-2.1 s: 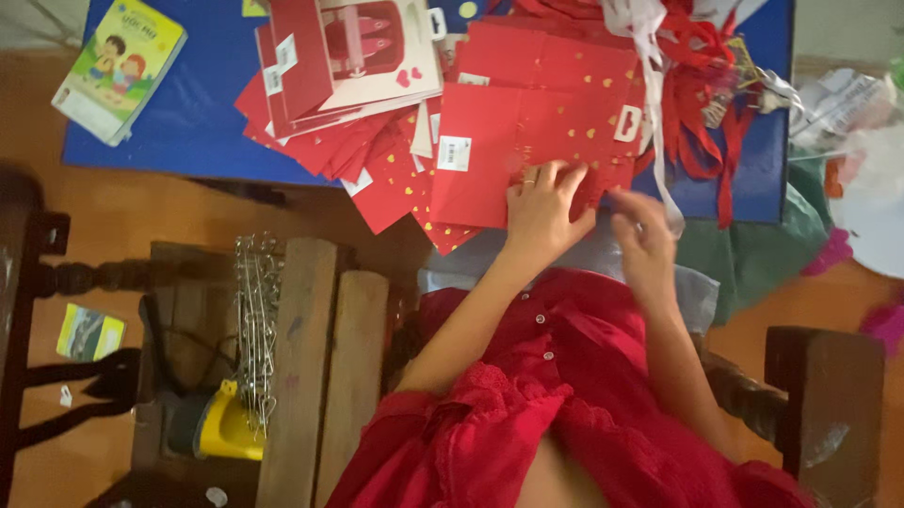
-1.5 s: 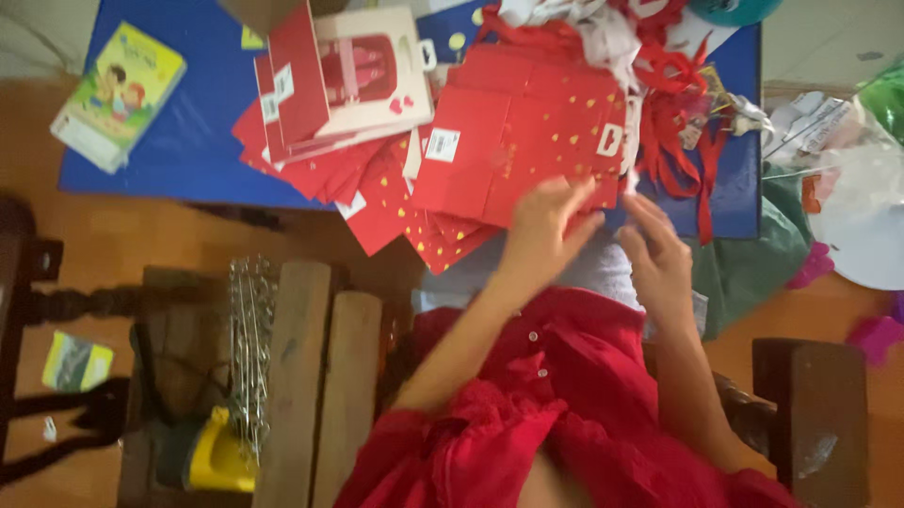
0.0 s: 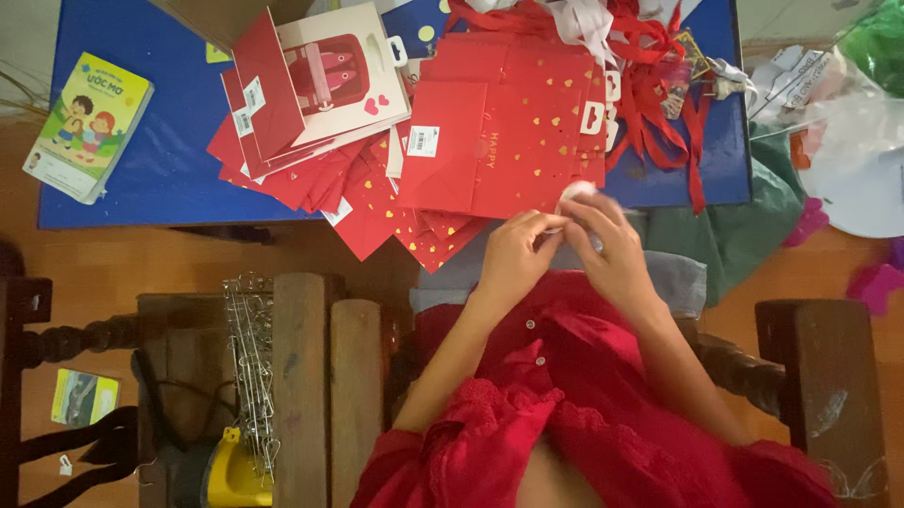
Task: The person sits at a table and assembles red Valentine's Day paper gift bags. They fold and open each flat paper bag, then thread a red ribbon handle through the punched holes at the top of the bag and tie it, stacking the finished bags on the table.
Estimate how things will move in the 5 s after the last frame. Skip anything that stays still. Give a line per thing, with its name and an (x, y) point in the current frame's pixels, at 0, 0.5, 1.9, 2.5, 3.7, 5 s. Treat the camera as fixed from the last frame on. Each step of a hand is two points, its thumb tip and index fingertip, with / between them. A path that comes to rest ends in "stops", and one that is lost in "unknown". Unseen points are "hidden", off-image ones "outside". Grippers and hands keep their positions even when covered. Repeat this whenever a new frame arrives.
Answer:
red Valentine's paper gift bag with gold hearts: (497, 152) (497, 152) (480, 147) stops
white ribbon handle: (578, 195) (560, 234) (538, 171) (527, 177) (518, 170) (497, 156)
left hand: (563, 233)/(565, 224) (567, 242)/(563, 233) (528, 174)/(522, 176) (521, 171)/(517, 180) (507, 161)/(509, 160) (513, 164)/(515, 164)
right hand: (570, 226)/(567, 204) (568, 233)/(558, 214) (548, 175)/(554, 169) (543, 185)/(543, 176) stops

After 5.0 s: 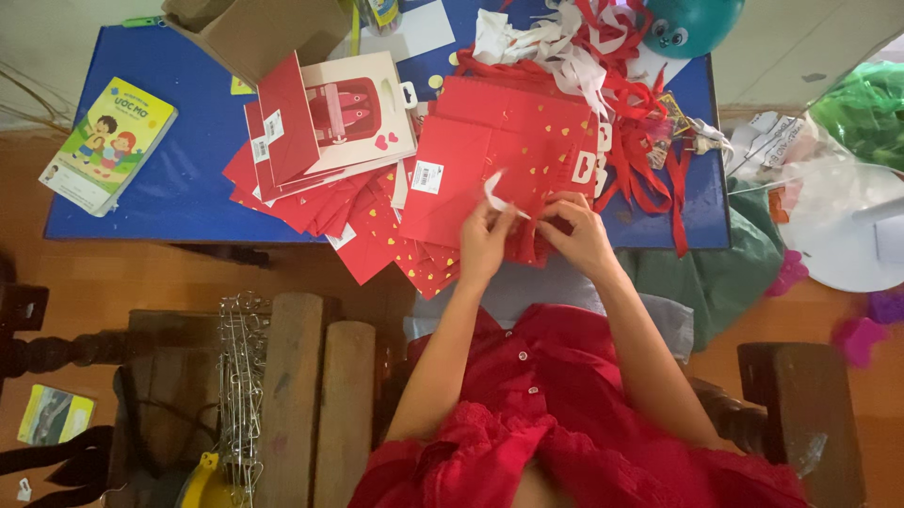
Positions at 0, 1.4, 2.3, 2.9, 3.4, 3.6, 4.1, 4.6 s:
red Valentine's paper gift bag with gold hearts: (483, 186) (483, 187) (484, 193) (481, 193) (481, 194) (479, 194) (479, 194) (467, 204)
white ribbon handle: (497, 198) (486, 185) (449, 220) (506, 229) (498, 239) (495, 238) (500, 236) (487, 241)
left hand: (512, 206)/(514, 206) (510, 214)/(513, 207) (362, 214)/(365, 205) (515, 174)/(516, 169) (537, 191)/(542, 188) (532, 187)/(537, 181) (532, 182)/(534, 182) (509, 181)/(510, 186)
right hand: (539, 227)/(542, 215) (542, 220)/(544, 212) (544, 217)/(545, 187) (545, 219)/(565, 172) (548, 221)/(564, 169) (548, 222)/(558, 172) (561, 199)/(547, 180) (527, 187)/(525, 169)

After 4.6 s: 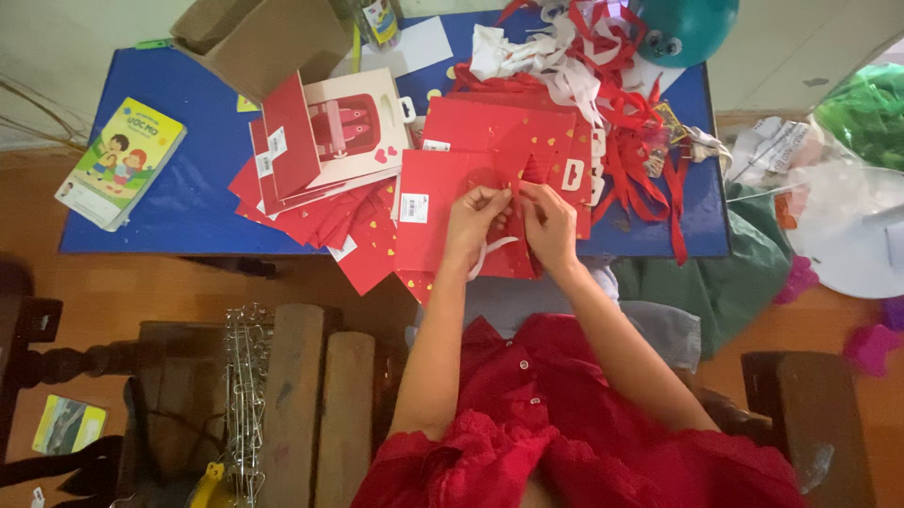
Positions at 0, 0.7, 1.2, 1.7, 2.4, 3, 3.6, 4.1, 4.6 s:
white ribbon handle: (486, 251) (491, 244) (494, 244) (496, 245) (498, 241) (501, 242) (506, 238) (511, 227) (511, 227)

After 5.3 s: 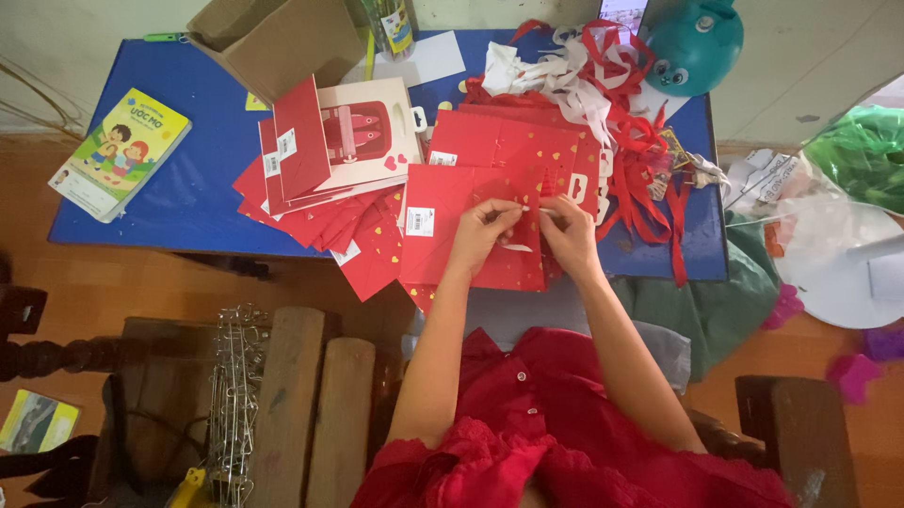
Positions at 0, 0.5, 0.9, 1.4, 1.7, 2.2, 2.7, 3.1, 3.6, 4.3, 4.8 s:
red Valentine's paper gift bag with gold hearts: (475, 227) (475, 229) (474, 232) (475, 233) (474, 234) (473, 234) (470, 244) (468, 252) (471, 251) (475, 254) (478, 253)
white ribbon handle: (516, 247) (517, 248) (515, 251) (517, 254) (521, 252) (520, 252) (518, 262) (518, 243) (529, 244) (523, 246) (496, 221)
left hand: (518, 211)/(520, 209) (522, 215)/(525, 211) (522, 219)/(525, 215) (525, 224)/(521, 215) (526, 223)/(524, 215) (522, 224)/(520, 212) (518, 235)/(511, 225) (535, 240)/(511, 223) (553, 253)/(522, 213) (512, 260)/(512, 221) (485, 258)/(476, 212)
right hand: (542, 215)/(538, 204) (552, 215)/(548, 201) (545, 220)/(543, 211) (547, 226)/(538, 205) (552, 217)/(544, 211) (545, 221)/(540, 207) (543, 236)/(529, 224) (540, 239)/(531, 227) (571, 207)/(564, 202) (513, 258)/(501, 261) (552, 262)/(528, 229)

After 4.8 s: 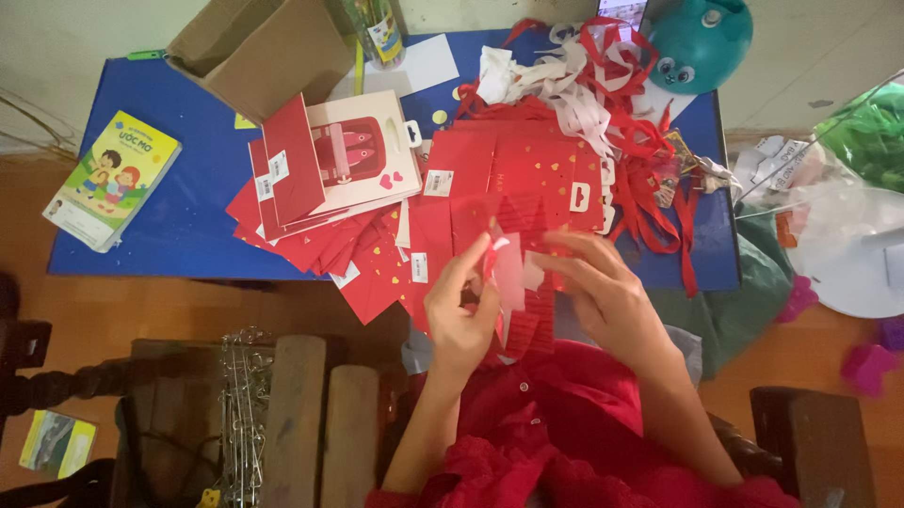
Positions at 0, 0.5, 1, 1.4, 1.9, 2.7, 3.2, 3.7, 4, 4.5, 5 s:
red Valentine's paper gift bag with gold hearts: (483, 279) (509, 298) (475, 273) (473, 285) (433, 271) (466, 224) (470, 224) (463, 227) (469, 234) stops
white ribbon handle: (500, 246) (565, 251) hidden hidden hidden hidden hidden hidden hidden hidden hidden
red ribbon handle: hidden hidden hidden hidden (653, 228) (596, 205) (614, 228) (615, 232) (615, 239) (613, 241) (604, 230)
left hand: (490, 283)/(479, 237) (512, 366)/(506, 370) (554, 275)/(549, 264) (563, 275)/(539, 228) (487, 259)/(481, 247) (519, 241)/(518, 239) (517, 252)/(514, 251) (522, 260)/(522, 257) (516, 267)/(517, 263) (517, 272)/(515, 268) (516, 266)/(513, 261)
right hand: (560, 286)/(535, 254) (574, 277)/(581, 266) (566, 261)/(567, 237) (606, 250)/(601, 233) (627, 252)/(639, 247) (575, 243)/(571, 229) (535, 266)/(536, 260) stops

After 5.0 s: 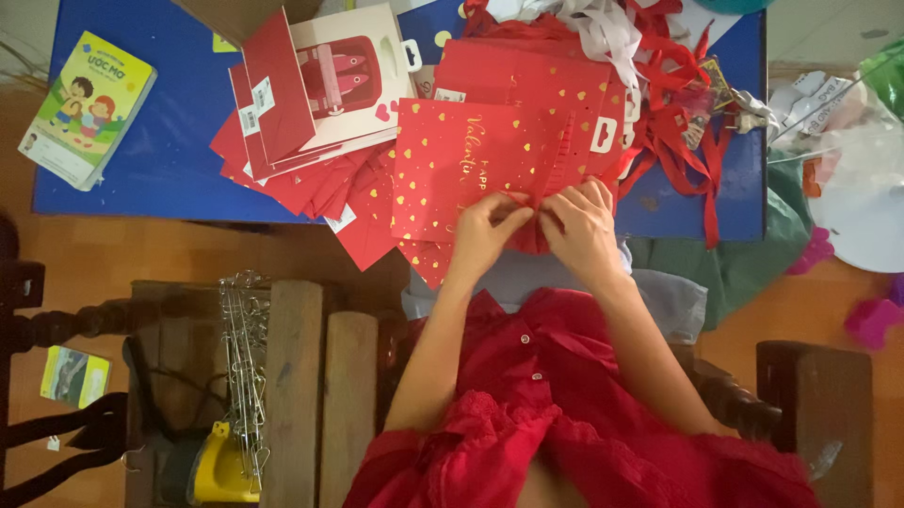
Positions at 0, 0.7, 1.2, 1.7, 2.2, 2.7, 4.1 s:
red ribbon handle: (621, 169) (522, 208) (489, 189) (496, 175) (484, 232) (518, 197) (539, 241)
left hand: (523, 208)/(520, 203) (515, 199)/(512, 208) (508, 199)/(512, 199) (500, 197)/(505, 206) (420, 235)/(427, 244) (467, 194)/(474, 179) (530, 170)/(527, 170)
right hand: (544, 214)/(546, 207) (545, 214)/(546, 206) (548, 216)/(548, 209) (534, 217)/(551, 209) (544, 207)/(559, 211) (550, 205)/(562, 165) (553, 200)/(550, 162)

